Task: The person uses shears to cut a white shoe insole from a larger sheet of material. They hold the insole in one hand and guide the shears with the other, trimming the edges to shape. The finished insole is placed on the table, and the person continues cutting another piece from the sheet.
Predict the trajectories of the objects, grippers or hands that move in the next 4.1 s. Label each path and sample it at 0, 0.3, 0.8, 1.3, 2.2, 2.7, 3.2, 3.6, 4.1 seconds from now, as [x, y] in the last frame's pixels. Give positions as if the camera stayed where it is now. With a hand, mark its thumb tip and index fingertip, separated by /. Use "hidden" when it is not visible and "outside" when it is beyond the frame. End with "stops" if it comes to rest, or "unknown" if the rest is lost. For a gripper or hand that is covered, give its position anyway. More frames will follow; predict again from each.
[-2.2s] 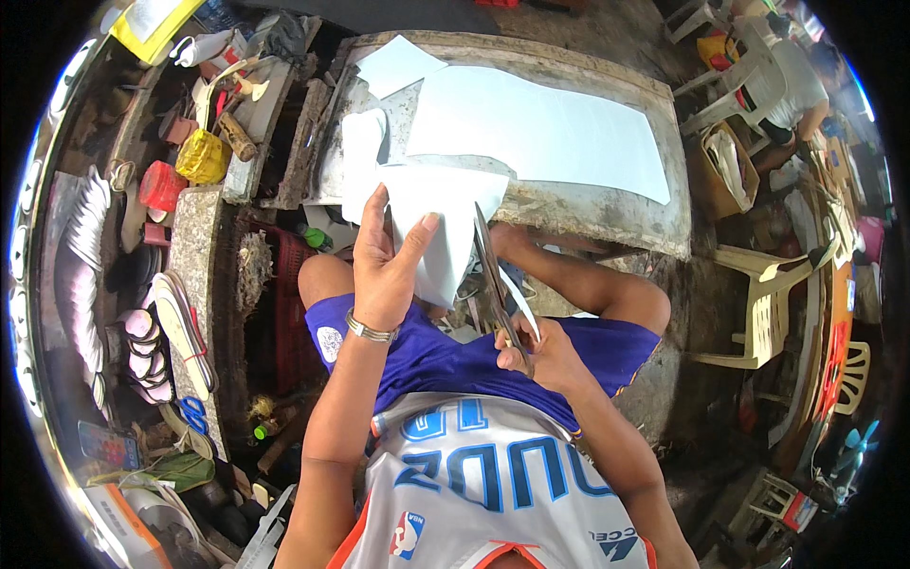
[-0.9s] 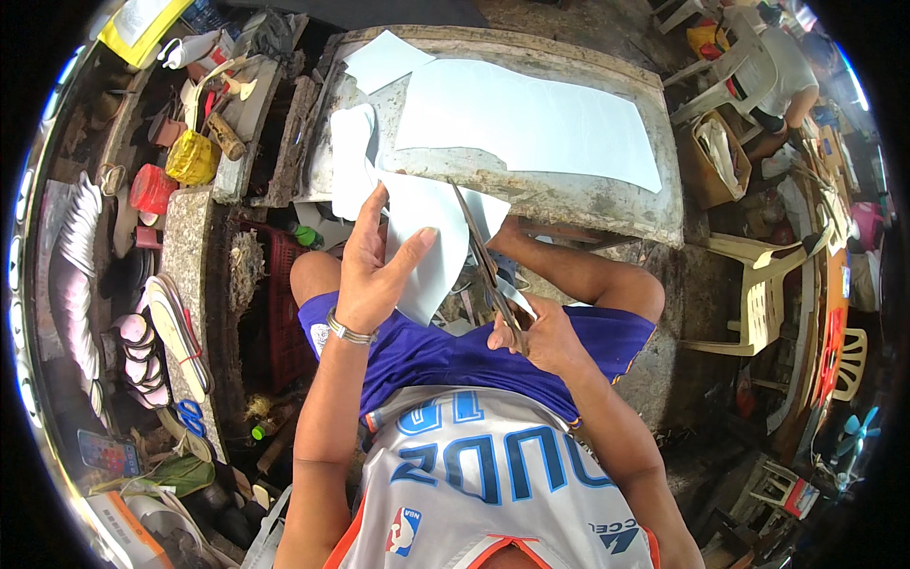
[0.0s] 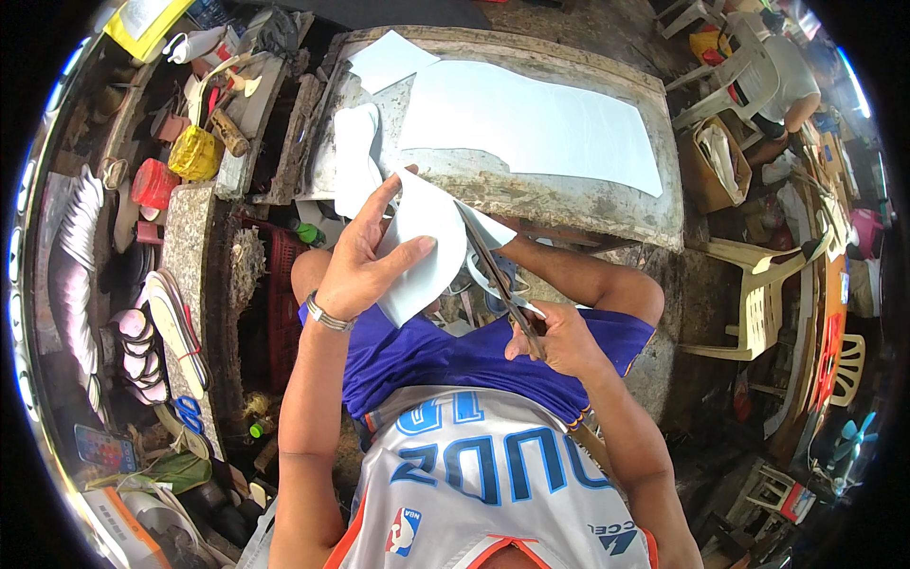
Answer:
large metal shears: [495, 273] [496, 275] [497, 280] [496, 277] [510, 279] [491, 263] [478, 273] [477, 265] [478, 263]
white shoe insole: [424, 242] [422, 242] [421, 252] [426, 264] [419, 270] [423, 200] [414, 209] [415, 221] [412, 223]
left hand: [429, 242]/[403, 176] [429, 246]/[404, 179] [429, 258]/[409, 187] [434, 273]/[419, 191] [394, 266]/[421, 205] [303, 257]/[367, 199] [451, 223]/[433, 204] [451, 235]/[436, 220] [450, 234]/[438, 223]
right hand: [504, 343]/[519, 337] [507, 349]/[524, 339] [508, 353]/[522, 342] [503, 348]/[517, 340] [528, 348]/[533, 341] [508, 321]/[490, 332] [473, 334]/[477, 337] [465, 324]/[473, 323] [468, 328]/[478, 323]

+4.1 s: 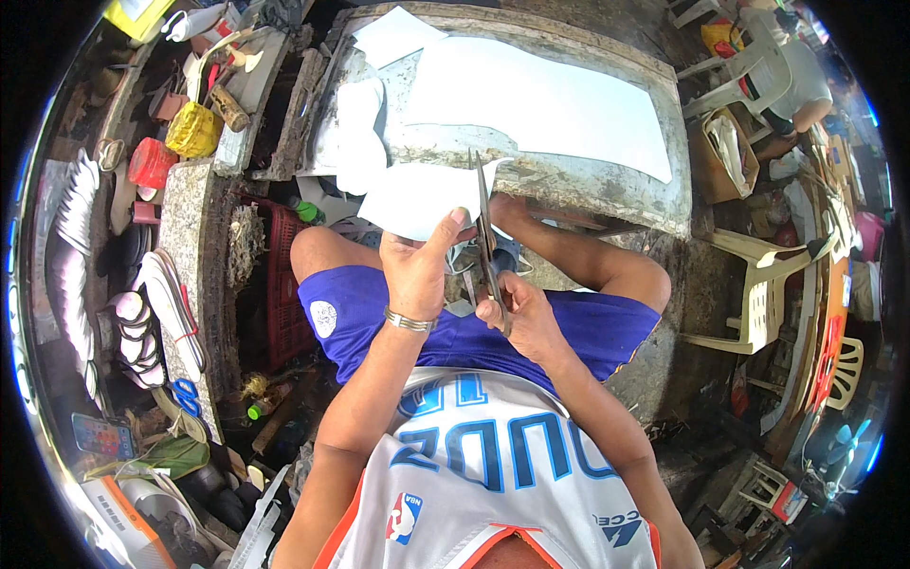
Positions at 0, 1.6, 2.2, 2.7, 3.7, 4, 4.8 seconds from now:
large metal shears: [485, 242] [491, 253] [495, 259] [495, 261] [486, 257] stops
white shoe insole: [418, 198] [422, 187] [423, 184] [424, 184] [436, 197] stops
left hand: [457, 211]/[445, 199] [456, 221]/[441, 198] [456, 228]/[443, 195] [449, 234]/[436, 195] [447, 209]/[425, 161] [449, 213]/[428, 163] [450, 218]/[432, 164]
right hand: [474, 308]/[483, 304] [485, 327]/[505, 316] [491, 333]/[510, 322] [497, 334]/[516, 324] [483, 329]/[497, 323] [481, 333]/[500, 325] [481, 338]/[502, 328]

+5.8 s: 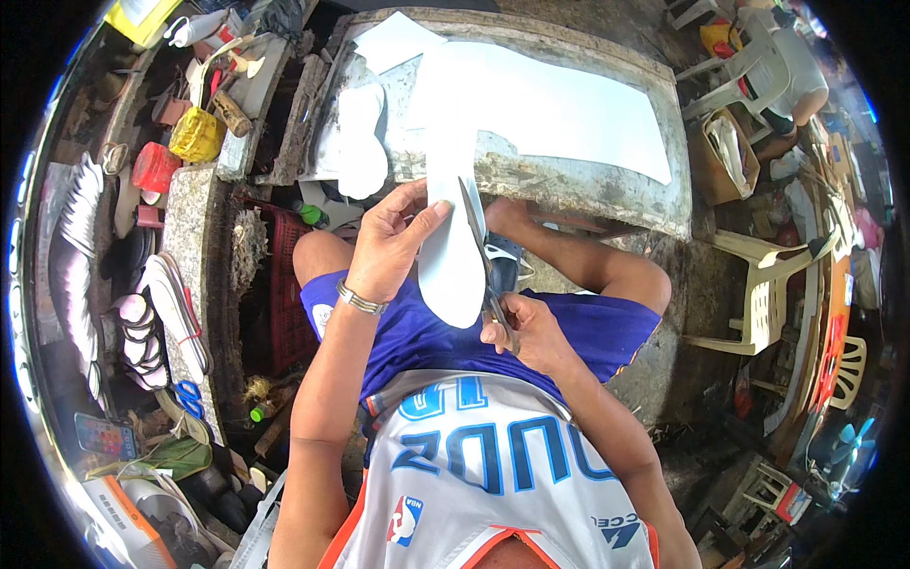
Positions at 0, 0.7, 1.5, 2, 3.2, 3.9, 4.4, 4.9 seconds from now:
large metal shears: [485, 267] [492, 272] [493, 272] [489, 267] [485, 249] stops
white shoe insole: [451, 216] [456, 226] [461, 232] [458, 238] [467, 249] [469, 269] stops
left hand: [445, 208]/[443, 185] [449, 218]/[445, 195] [458, 230]/[452, 206] [451, 230]/[446, 207] [462, 241]/[447, 211] [455, 225]/[445, 200] stops
right hand: [476, 334]/[486, 326] [473, 332]/[477, 326] [472, 328]/[474, 322] [470, 337]/[470, 317] [471, 330]/[470, 308] [476, 325]/[470, 296] [483, 318]/[473, 299] [486, 320]/[477, 309]

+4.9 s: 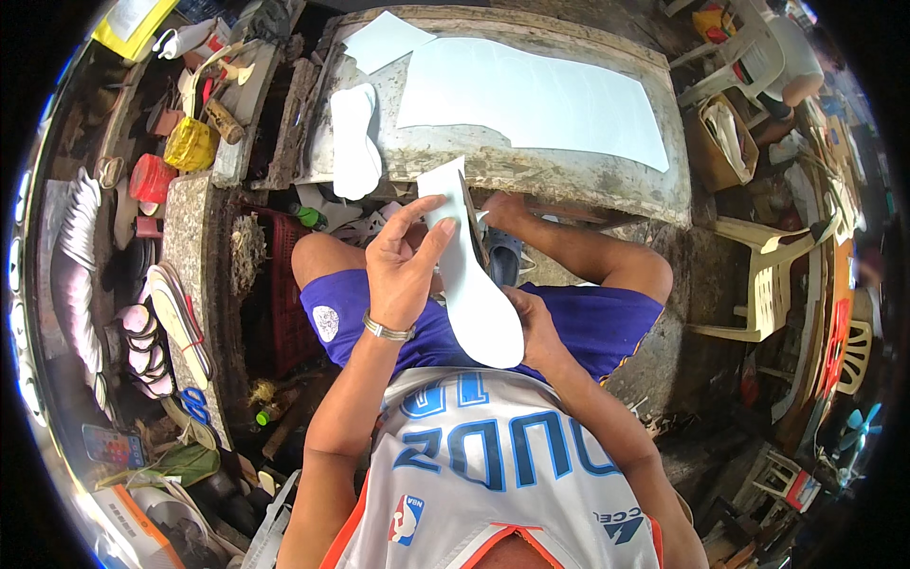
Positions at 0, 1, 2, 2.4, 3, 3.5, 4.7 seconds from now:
large metal shears: [481, 248] [486, 250] [492, 254] [496, 252] [506, 265] [504, 263] [516, 279]
white shoe insole: [464, 267] [468, 274] [447, 257] [448, 266] [441, 266] [441, 267] [428, 268]
left hand: [449, 227]/[440, 201] [458, 238]/[450, 211] [448, 248]/[450, 221] [450, 258]/[458, 232] [441, 262]/[457, 241] [445, 263]/[460, 243] [418, 270]/[438, 269]
right hand: [486, 315]/[476, 305] [480, 308]/[479, 296] [490, 327]/[510, 317] [498, 326]/[518, 315] [513, 333]/[537, 319] [510, 332]/[533, 319] [533, 340]/[555, 324]

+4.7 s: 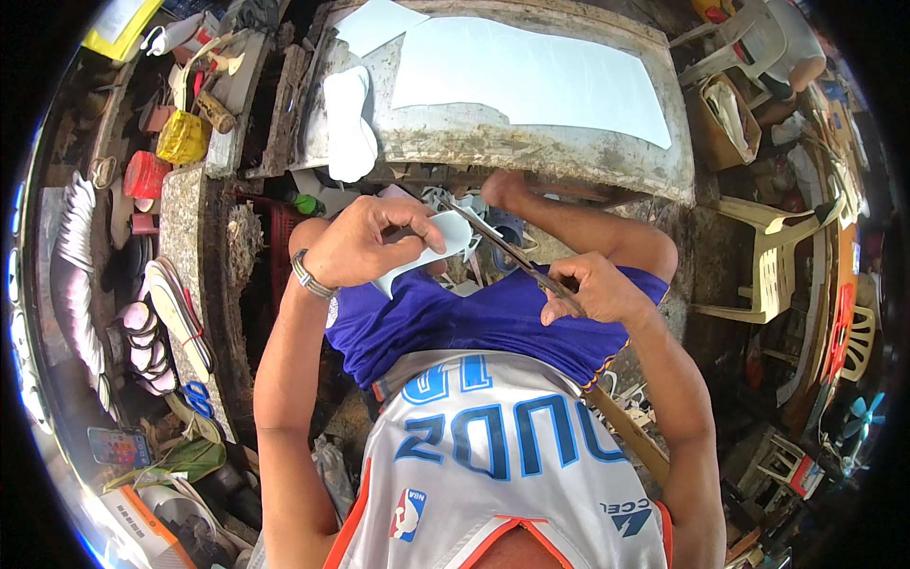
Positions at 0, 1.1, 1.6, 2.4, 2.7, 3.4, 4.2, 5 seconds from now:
large metal shears: [518, 257] [512, 255] [507, 248] [510, 237] [513, 239] [518, 228] [479, 247] [475, 236]
white shoe insole: [427, 248] [415, 248] [352, 161] [348, 131] stops
large white sheet: [533, 78] [533, 78] [533, 78] [533, 78] [533, 78] [538, 81] [524, 119] [526, 130]
left hand: [416, 250]/[436, 248] [410, 240]/[426, 238] [350, 132]/[355, 121] [341, 83]/[344, 74] [413, 100]/[385, 79] [435, 83]/[418, 86] [441, 178]/[434, 172] [451, 202]/[445, 195]
right hand: [537, 320]/[559, 304] [547, 316]/[568, 301] [515, 296]/[542, 300] [510, 276]/[526, 284] [510, 273]/[526, 283] [522, 275]/[524, 288] [487, 279]/[482, 308] [469, 262]/[475, 286]

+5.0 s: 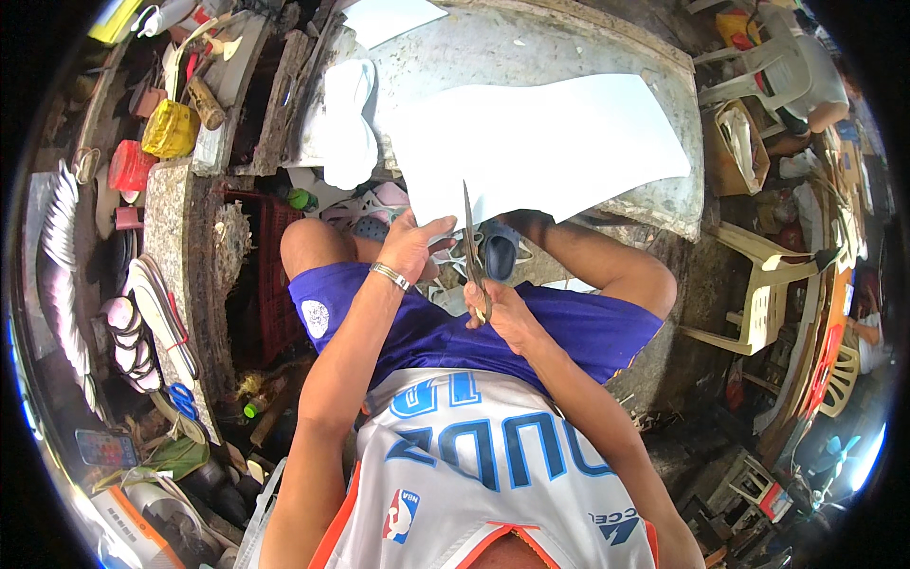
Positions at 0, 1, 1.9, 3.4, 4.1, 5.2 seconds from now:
large metal shears: [473, 256] [473, 257] [476, 256] [471, 224] [469, 223] [478, 223]
left hand: [452, 219]/[446, 209] [450, 222]/[444, 211] [440, 199]/[406, 171] [443, 206]/[427, 177] stops
right hand: [466, 285]/[469, 307] [461, 291]/[471, 308] [475, 286]/[482, 303] [473, 248]/[483, 270] [472, 247]/[483, 269] [483, 248]/[500, 265]

